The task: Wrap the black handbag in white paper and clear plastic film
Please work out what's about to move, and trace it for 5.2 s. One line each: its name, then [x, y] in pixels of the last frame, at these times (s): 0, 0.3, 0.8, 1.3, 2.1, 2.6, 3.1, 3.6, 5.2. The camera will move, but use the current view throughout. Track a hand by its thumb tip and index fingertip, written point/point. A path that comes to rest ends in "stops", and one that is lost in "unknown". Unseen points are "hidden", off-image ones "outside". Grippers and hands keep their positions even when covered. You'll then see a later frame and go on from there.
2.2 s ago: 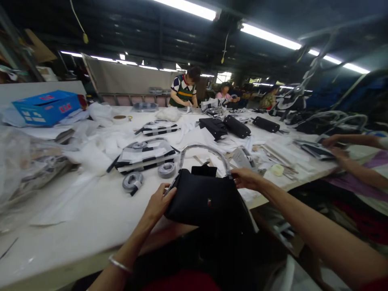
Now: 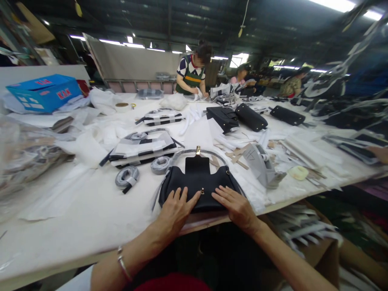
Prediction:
black handbag: [199, 186] [199, 194] [195, 190] [196, 186] [199, 189] stops
small white wrapping sheet: hidden hidden hidden hidden hidden outside outside [327, 171] [271, 159]
left hand: [183, 205]/[199, 193] [183, 218]/[199, 202] [191, 217]/[197, 195] [201, 215]/[201, 188] unknown
right hand: [228, 203]/[211, 196] [212, 210]/[206, 190] [196, 206]/[200, 184] [208, 211]/[213, 195] outside/[296, 279] outside outside [333, 169]/[353, 168] outside

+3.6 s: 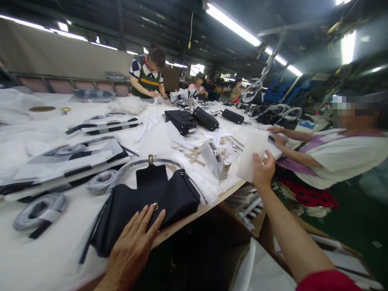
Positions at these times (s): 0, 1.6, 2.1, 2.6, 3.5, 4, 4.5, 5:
large white wrapping sheet: hidden outside hidden hidden [152, 195] [153, 195] stops
small white wrapping sheet: [256, 157] [224, 154] [224, 154] hidden hidden hidden hidden hidden
right hand: [256, 155]/[267, 152] outside unknown

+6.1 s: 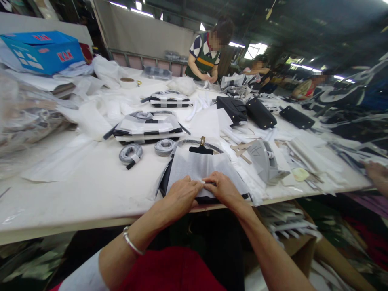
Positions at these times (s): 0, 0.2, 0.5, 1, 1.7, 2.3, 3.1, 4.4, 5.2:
large white wrapping sheet: [205, 171] [205, 171] [205, 172] [205, 172] [205, 171] [206, 173] [203, 181] [203, 182] [203, 185]
left hand: [195, 201]/[203, 192] [195, 201]/[202, 193] [195, 201]/[202, 193] [196, 202]/[201, 194] [199, 184]/[201, 182] [201, 184]/[204, 178] [200, 183]/[204, 174] [202, 171]/[192, 165] [189, 163]/[189, 164]
right hand: [205, 184]/[201, 182] [207, 182]/[202, 182] [207, 183]/[203, 182] [205, 184]/[201, 182] [202, 183]/[200, 181] [203, 188]/[202, 186] [200, 165]/[197, 165] [203, 156]/[203, 153] [203, 162]/[200, 157]

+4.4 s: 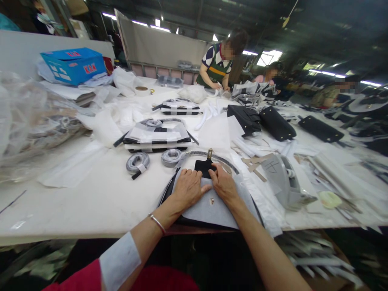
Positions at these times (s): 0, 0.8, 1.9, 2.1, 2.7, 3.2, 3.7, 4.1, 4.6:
left hand: [210, 187]/[200, 179] [196, 177]/[196, 177] [189, 175]/[194, 174] [189, 175]/[194, 174] [208, 208]/[210, 210] [206, 214]/[214, 212] [207, 217]/[210, 217] [206, 215]/[209, 217] [205, 213]/[210, 215]
right hand: [212, 170]/[212, 166] [211, 178]/[208, 172] [216, 202]/[208, 200] [213, 205]/[209, 202] [213, 206]/[209, 202] [213, 205]/[208, 204] [213, 204]/[210, 206] [210, 202]/[210, 201] [230, 192]/[229, 200]

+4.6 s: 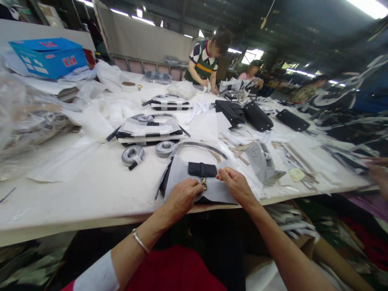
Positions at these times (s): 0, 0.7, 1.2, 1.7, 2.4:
left hand: [198, 192]/[203, 193] [202, 206]/[208, 195] [195, 206]/[211, 198] [177, 200]/[194, 192] [199, 189]/[207, 182]
right hand: [218, 171]/[218, 178] [213, 199]/[210, 190] [203, 187]/[198, 182] [203, 186]/[198, 180] [207, 185]/[202, 177]

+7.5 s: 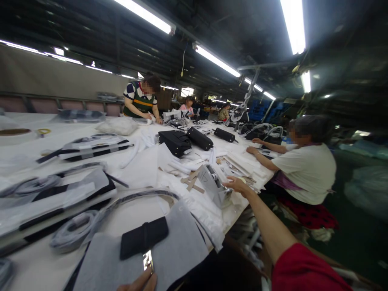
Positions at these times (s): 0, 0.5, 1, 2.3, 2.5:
small white wrapping sheet: [222, 177] [238, 164] [131, 266] [128, 286] [138, 282]
right hand: [223, 183]/[226, 178] [241, 165]/[239, 162] [142, 248]/[135, 239] [150, 274]/[143, 272] outside/[145, 281]

